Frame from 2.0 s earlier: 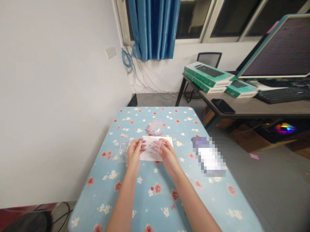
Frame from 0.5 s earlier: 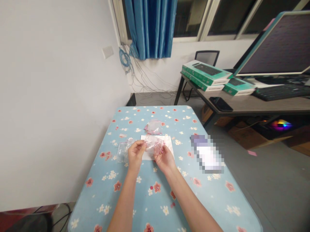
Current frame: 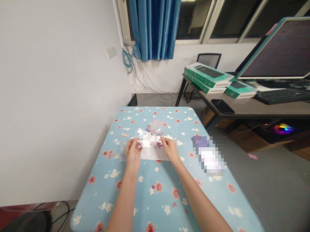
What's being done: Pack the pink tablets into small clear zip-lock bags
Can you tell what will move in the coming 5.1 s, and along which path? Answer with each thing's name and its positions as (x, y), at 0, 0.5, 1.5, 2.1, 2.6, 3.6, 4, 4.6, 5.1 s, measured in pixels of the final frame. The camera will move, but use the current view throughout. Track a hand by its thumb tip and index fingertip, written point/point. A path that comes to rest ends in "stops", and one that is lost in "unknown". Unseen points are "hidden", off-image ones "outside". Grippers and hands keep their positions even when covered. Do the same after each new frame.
small clear zip-lock bag: (148, 140) (142, 139) (129, 145) (131, 148) (131, 148) (130, 148) (123, 144) stops
handful of pink tablets: (159, 143) (155, 143) (153, 143) (159, 144) stops
left hand: (137, 139)/(135, 141) (133, 138)/(132, 140) (122, 142)/(117, 142) (137, 158)/(133, 153) (127, 153)/(121, 148) (129, 150)/(126, 141) (129, 160)/(130, 145) (140, 140)/(141, 129) (151, 130)/(152, 129)
right hand: (161, 137)/(163, 147) (154, 140)/(155, 143) (153, 139)/(156, 142) (165, 130)/(165, 137) (144, 149)/(144, 152) (135, 156)/(135, 143) (147, 143)/(145, 136) (157, 127)/(156, 125) (154, 127)/(153, 126)

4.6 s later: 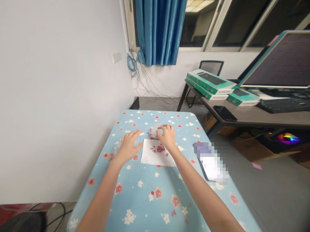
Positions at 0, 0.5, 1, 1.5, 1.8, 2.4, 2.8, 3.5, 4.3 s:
small clear zip-lock bag: (155, 132) (155, 133) (157, 137) (158, 149) (157, 148) (156, 150) (156, 149) (156, 149) (158, 155)
handful of pink tablets: hidden hidden (153, 141) (152, 151) hidden hidden hidden hidden hidden
left hand: (141, 144)/(142, 133) (152, 134)/(154, 133) (156, 144)/(157, 143) (152, 147)/(151, 144) (150, 147)/(147, 142) (157, 152)/(158, 152) (155, 151)/(156, 153) (154, 152)/(155, 154) (165, 167)/(160, 145)
right hand: (158, 131)/(158, 129) (155, 131)/(155, 130) (163, 137)/(161, 132) (165, 151)/(165, 155) (163, 150)/(164, 156) (159, 155)/(159, 156) (158, 155)/(157, 155) (163, 154)/(161, 156) (165, 155)/(164, 157)

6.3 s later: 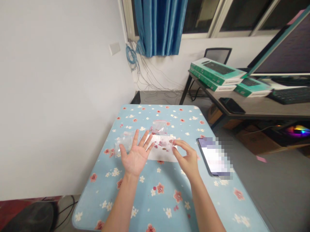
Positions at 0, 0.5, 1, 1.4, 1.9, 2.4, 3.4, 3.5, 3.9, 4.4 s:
small clear zip-lock bag: (164, 143) (162, 144) (157, 153) (158, 151) (157, 150) (159, 150) (166, 152) (165, 152) (141, 149) (128, 144)
handful of pink tablets: (157, 143) (156, 144) (154, 146) (153, 148) (152, 150) (159, 152) (162, 157) (162, 158) hidden hidden
left hand: (119, 143)/(138, 129) (130, 138)/(142, 131) (145, 139)/(153, 142) (149, 141)/(151, 143) (148, 141)/(149, 141) (156, 145)/(157, 143) (157, 143)/(160, 143) (156, 143)/(157, 143) (131, 143)/(129, 142) (118, 140)/(116, 137)
right hand: (174, 147)/(171, 145) (169, 149)/(168, 145) (165, 153)/(161, 154) (163, 152)/(160, 145) (164, 148)/(168, 145) (167, 143)/(162, 142) (161, 149)/(160, 145) (162, 148)/(160, 145) (165, 146)/(168, 154) (171, 140)/(172, 152)

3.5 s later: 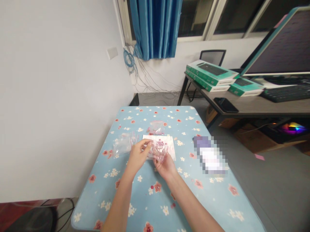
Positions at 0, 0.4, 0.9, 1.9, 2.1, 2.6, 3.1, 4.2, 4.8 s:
small clear zip-lock bag: (157, 150) (132, 146) (123, 143) stops
left hand: (152, 143)/(154, 143) (128, 144)/(127, 143) (116, 142)/(115, 138) (131, 146)/(129, 137) (129, 144)/(127, 136) (128, 143)/(127, 137) (127, 143)/(127, 137) (151, 131)/(148, 129) (151, 130)/(149, 124)
right hand: (159, 148)/(157, 145) (162, 145)/(165, 153) (168, 139)/(169, 152) (152, 145)/(154, 147) (152, 145)/(154, 147) (152, 144)/(154, 146) (152, 143)/(154, 145) (155, 127)/(158, 127) (155, 127)/(155, 129)

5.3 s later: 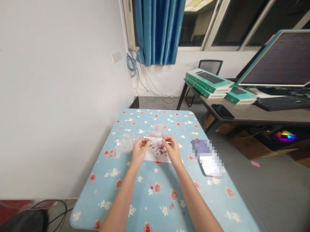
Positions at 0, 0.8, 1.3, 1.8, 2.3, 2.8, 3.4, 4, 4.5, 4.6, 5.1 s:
small clear zip-lock bag: (155, 142) (157, 146) (159, 146) (157, 152) (157, 153) (156, 151) (157, 151) (156, 152) (153, 150) stops
left hand: (150, 142)/(149, 141) (150, 147)/(154, 146) (155, 148)/(158, 148) (156, 152)/(158, 153) (157, 151)/(157, 154) (152, 149)/(154, 150) (159, 159)/(157, 140) (159, 158)/(157, 143) (157, 154)/(153, 142) stops
right hand: (162, 140)/(163, 141) (162, 144)/(164, 152) (161, 148)/(163, 154) (156, 155)/(159, 162) (157, 154)/(160, 162) (162, 153)/(163, 159) (162, 151)/(164, 157) (162, 153)/(161, 157) (159, 153)/(155, 151) (155, 155)/(153, 151) (155, 154)/(154, 156)

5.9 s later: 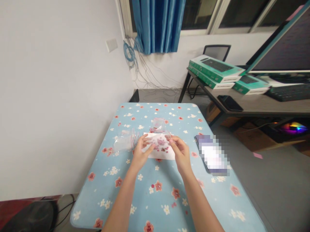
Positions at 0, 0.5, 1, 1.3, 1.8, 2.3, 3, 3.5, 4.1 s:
small clear zip-lock bag: (159, 142) (160, 144) (162, 146) (163, 146) (134, 141) (122, 148) (120, 158) stops
handful of pink tablets: (154, 145) (156, 145) (161, 151) (162, 155) hidden hidden hidden (160, 144) (160, 143)
left hand: (154, 145)/(149, 136) (151, 142)/(152, 141) (155, 141)/(156, 142) (155, 140)/(156, 141) (129, 139)/(130, 140) (114, 146)/(111, 145) (142, 145)/(141, 141) (148, 141)/(147, 138) (148, 140)/(147, 137)
right hand: (170, 140)/(167, 142) (172, 137)/(172, 139) (160, 143)/(161, 143) (159, 144)/(163, 149) (167, 140)/(168, 149) (177, 137)/(176, 146) (174, 135)/(174, 147) (158, 139)/(161, 145) (159, 138)/(162, 142)

